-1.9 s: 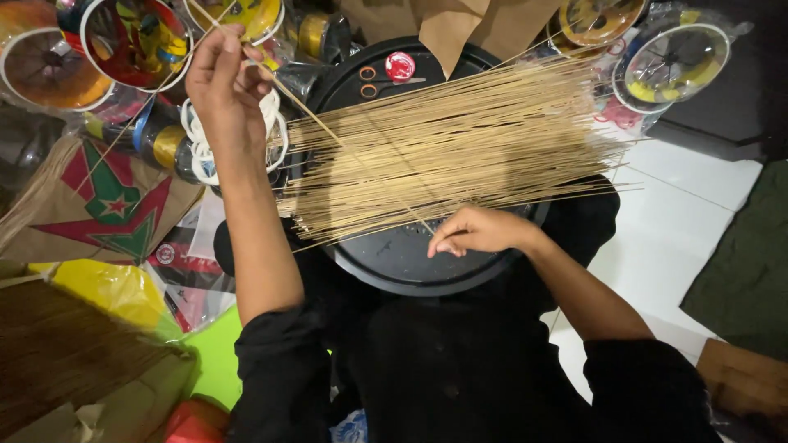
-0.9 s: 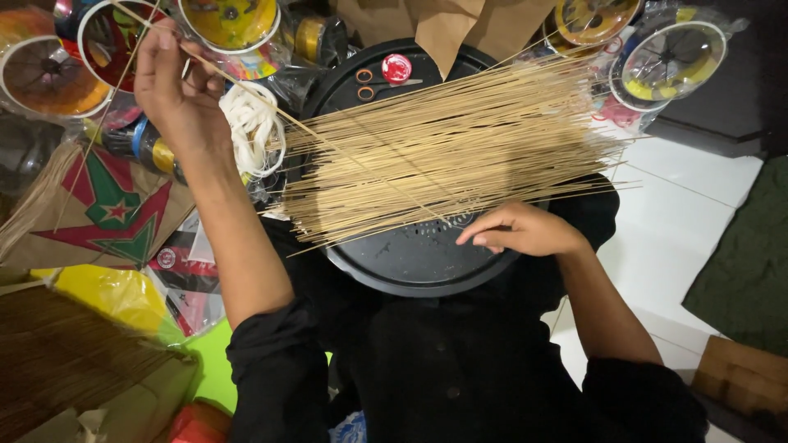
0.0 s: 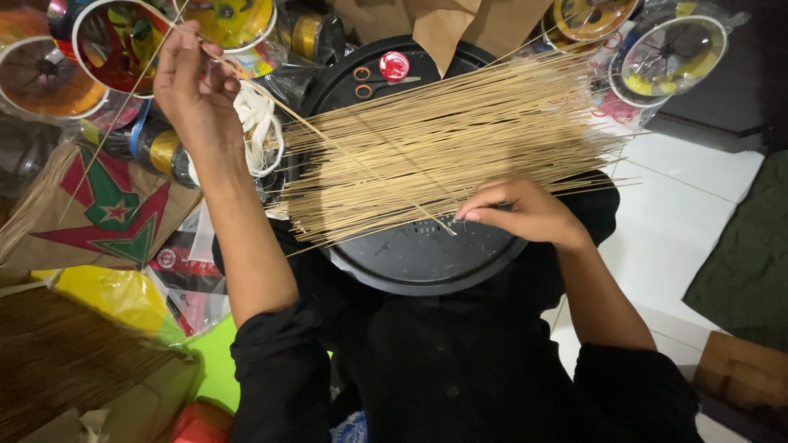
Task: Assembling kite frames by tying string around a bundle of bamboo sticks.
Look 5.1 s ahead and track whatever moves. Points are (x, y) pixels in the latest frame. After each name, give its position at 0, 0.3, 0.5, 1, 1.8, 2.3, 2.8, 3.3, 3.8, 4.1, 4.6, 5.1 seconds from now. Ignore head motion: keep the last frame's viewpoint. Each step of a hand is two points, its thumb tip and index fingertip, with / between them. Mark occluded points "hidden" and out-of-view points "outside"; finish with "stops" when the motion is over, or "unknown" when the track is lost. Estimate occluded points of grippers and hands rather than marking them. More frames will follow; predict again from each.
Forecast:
cross-shaped bamboo kite frame: (246, 80) (247, 79) (247, 76) (247, 76) (349, 105) (352, 110) (329, 102) (334, 104) (334, 109) (336, 112) (341, 120) (345, 123)
thin white string: hidden hidden hidden hidden (433, 239) (412, 191) (363, 104) (354, 123) (339, 155) (403, 251) (397, 252) (431, 273)
left hand: (184, 40)/(188, 25) (185, 41)/(188, 23) (185, 39)/(190, 22) (187, 39)/(189, 22) (326, 68)/(336, 54) (335, 78)/(345, 66) (301, 59)/(309, 49) (306, 65)/(312, 54) (309, 71)/(316, 59) (308, 74)/(315, 64) (314, 82)/(325, 80) (368, 186)/(361, 180)
right hand: (469, 221)/(458, 217) (461, 227)/(450, 225) (455, 235)/(446, 232) (473, 203)/(457, 185) (405, 152)/(392, 139) (366, 101)/(360, 103) (409, 151)/(398, 158) (398, 183)/(364, 167) (396, 201)/(365, 204) (421, 200)/(419, 192) (422, 254)/(409, 241) (415, 252)/(409, 249)

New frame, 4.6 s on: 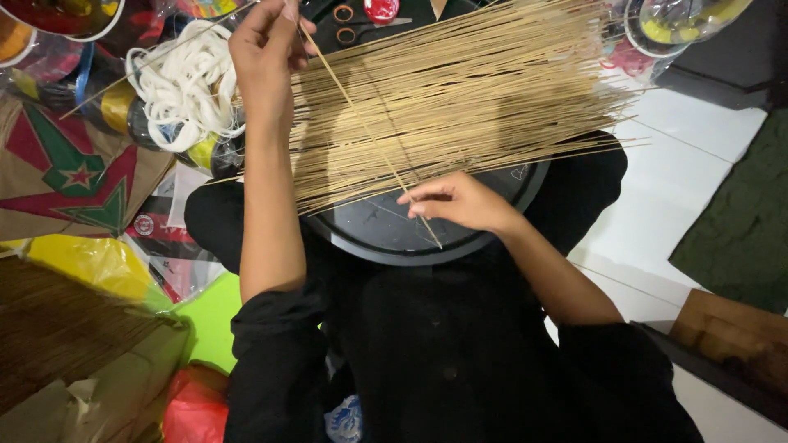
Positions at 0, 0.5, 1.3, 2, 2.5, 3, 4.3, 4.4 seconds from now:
cross-shaped bamboo kite frame: (323, 59) (326, 62) (341, 63) (335, 63) (320, 55) (329, 60) stops
thin white string: (388, 212) (424, 234) (425, 231) (426, 211) (431, 211) (431, 228) (434, 217) (440, 225)
left hand: (288, 10)/(301, 8) (355, 137)/(347, 131) (398, 171)/(406, 168) (389, 174)/(396, 168) (375, 136)/(383, 136) (373, 121)/(383, 118) (375, 120)/(383, 117) (380, 115)/(387, 112)
right hand: (414, 214)/(400, 200) (408, 212)/(401, 208) (375, 203)/(345, 134) (423, 115)/(408, 111) (432, 163)/(423, 145) (446, 228)/(433, 226) (454, 209)/(451, 194) (447, 232)/(451, 218)

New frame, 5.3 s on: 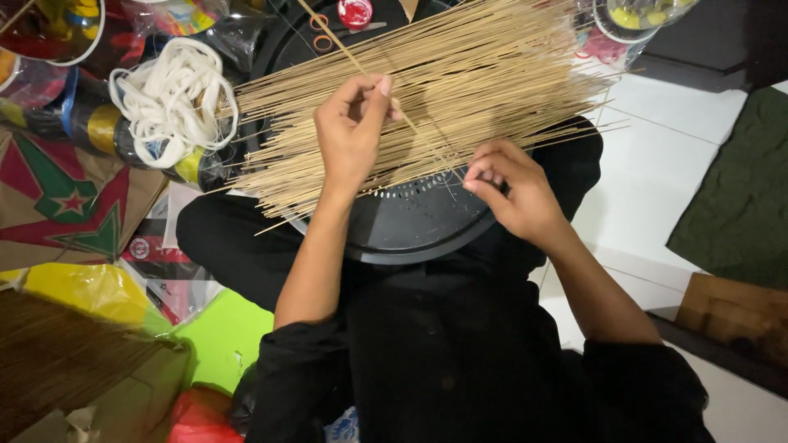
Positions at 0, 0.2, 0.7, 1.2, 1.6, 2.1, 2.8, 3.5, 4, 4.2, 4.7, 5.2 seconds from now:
cross-shaped bamboo kite frame: (339, 47) (329, 47) (315, 51) (277, 52) (255, 52) (233, 60) (236, 66) (236, 80) (248, 82) (251, 84) (267, 83) (268, 81)
thin white string: (453, 187) (458, 189) (481, 183) (497, 160) (488, 154) (477, 157) (451, 170) (415, 216) (407, 211) (405, 213) (405, 222) (405, 206)
left hand: (388, 88)/(393, 80) (380, 89)/(386, 85) (367, 97)/(372, 97) (340, 105)/(345, 102) (327, 106)/(332, 103) (300, 106)/(304, 103) (296, 104)/(304, 104) (290, 117)/(298, 115) (296, 117)/(301, 111) (299, 118)/(304, 111) (314, 123)/(319, 114) (315, 124)/(323, 115)
right hand: (470, 186)/(469, 183) (476, 191)/(478, 187) (575, 163)/(568, 136) (617, 117)/(643, 93) (586, 97)/(610, 76) (567, 104)/(573, 99) (516, 128)/(514, 111) (438, 208)/(428, 209) (432, 213)/(421, 204) (428, 215)/(417, 205) (414, 211)/(397, 209) (410, 185)/(389, 172)

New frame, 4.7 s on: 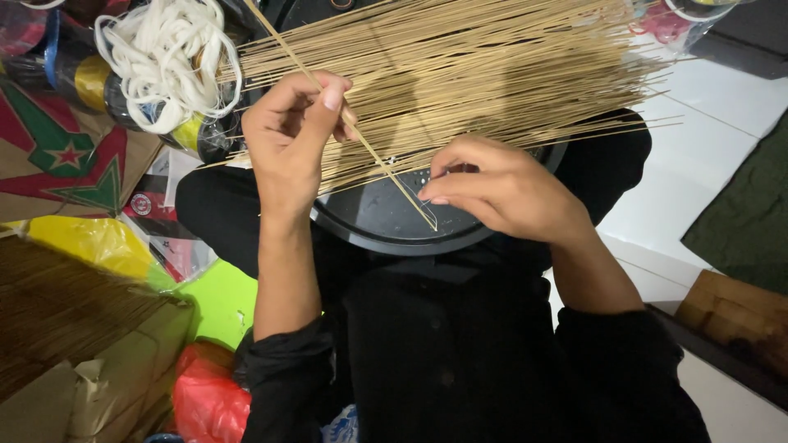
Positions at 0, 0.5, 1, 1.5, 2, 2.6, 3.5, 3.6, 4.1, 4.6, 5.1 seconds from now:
cross-shaped bamboo kite frame: (286, 46) (287, 44) (289, 43) (349, 38) (342, 39) (343, 40) (410, 41) (418, 42) (442, 44) (434, 42) (413, 38)
thin white string: (430, 212) (431, 195) (442, 183) (443, 214) (457, 222) (463, 232) (454, 205) (450, 205) (443, 207) (453, 207) (463, 220)
left hand: (337, 96)/(343, 86) (339, 96)/(348, 86) (345, 98)/(354, 88) (392, 105)/(400, 98) (402, 123)/(435, 115) (465, 221)/(464, 201) (433, 172)/(438, 125) (425, 174)/(428, 130) (414, 183)/(412, 148) (439, 183)/(434, 154) (476, 193)/(474, 174)
right hand: (440, 200)/(423, 197) (438, 171)/(417, 156) (492, 145)/(501, 124) (426, 183)/(420, 175) (423, 176)/(417, 173) (436, 181)/(428, 181) (455, 169)/(449, 162) (457, 166)/(451, 159) (465, 158)/(461, 149) (456, 161)/(454, 151) (449, 161)/(445, 155)

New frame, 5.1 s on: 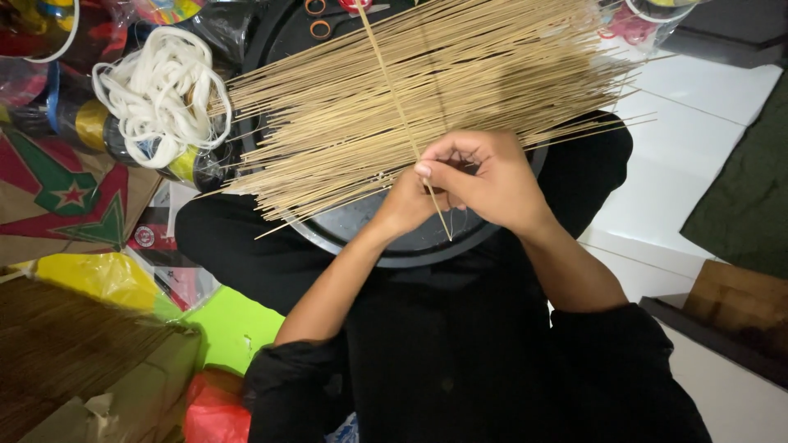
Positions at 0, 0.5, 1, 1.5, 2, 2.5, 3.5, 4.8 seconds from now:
cross-shaped bamboo kite frame: (378, 55) (384, 52) (378, 53) (359, 50) (337, 49) (332, 51) (226, 46) (166, 94)
thin white string: (449, 224) (426, 213) (436, 221) (436, 219) (430, 213) (425, 221) (462, 190) (440, 178)
left hand: (460, 197)/(457, 178) (389, 196)/(391, 161) (423, 206)/(421, 182) (423, 193)/(425, 193) (409, 189)/(411, 188) (400, 182)/(402, 182) (329, 129)/(331, 133) (372, 179)/(372, 185)
right hand: (425, 169)/(420, 164) (424, 167)/(419, 161) (420, 165)/(413, 160) (428, 151)/(418, 136) (423, 216)/(417, 186) (435, 235)/(429, 236) (492, 207)/(488, 203) (487, 187)/(481, 186)

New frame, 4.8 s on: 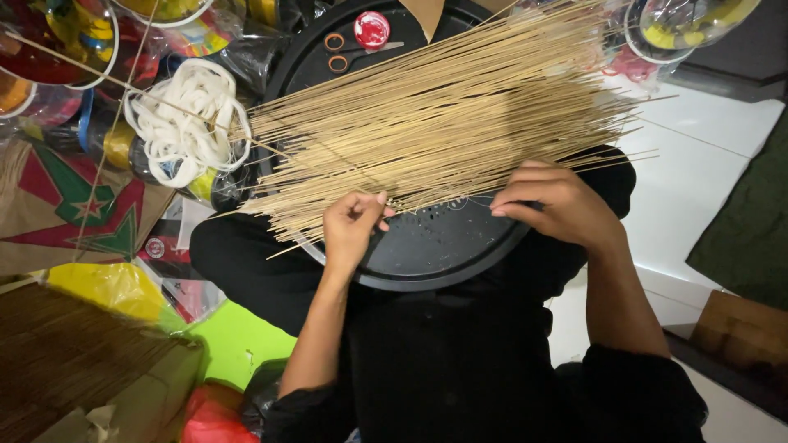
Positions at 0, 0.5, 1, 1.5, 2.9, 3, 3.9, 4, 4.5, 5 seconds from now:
cross-shaped bamboo kite frame: (191, 114) (232, 139) (244, 136) (248, 134) (271, 153) (275, 151) (293, 150) stops
thin white string: (449, 201) (457, 209) (461, 197) (448, 201) (465, 205) (469, 206) (464, 208) (466, 207) (475, 195) (548, 166)
left hand: (382, 198)/(383, 203) (451, 217)/(448, 191) (431, 200)/(432, 203) (414, 204)/(413, 212) (460, 203)/(463, 201) (459, 204)/(467, 206) (437, 208)/(442, 215) (434, 206)/(437, 215) (420, 202)/(425, 210) (426, 201)/(432, 204)
right hand: (496, 211)/(490, 209) (480, 213)/(475, 212) (489, 197)/(487, 194) (480, 194)/(478, 192) (472, 199)/(471, 198) (476, 200)/(473, 199) (488, 197)/(477, 194) (493, 191)/(488, 188) (526, 180)/(522, 174) (666, 130)/(668, 124)

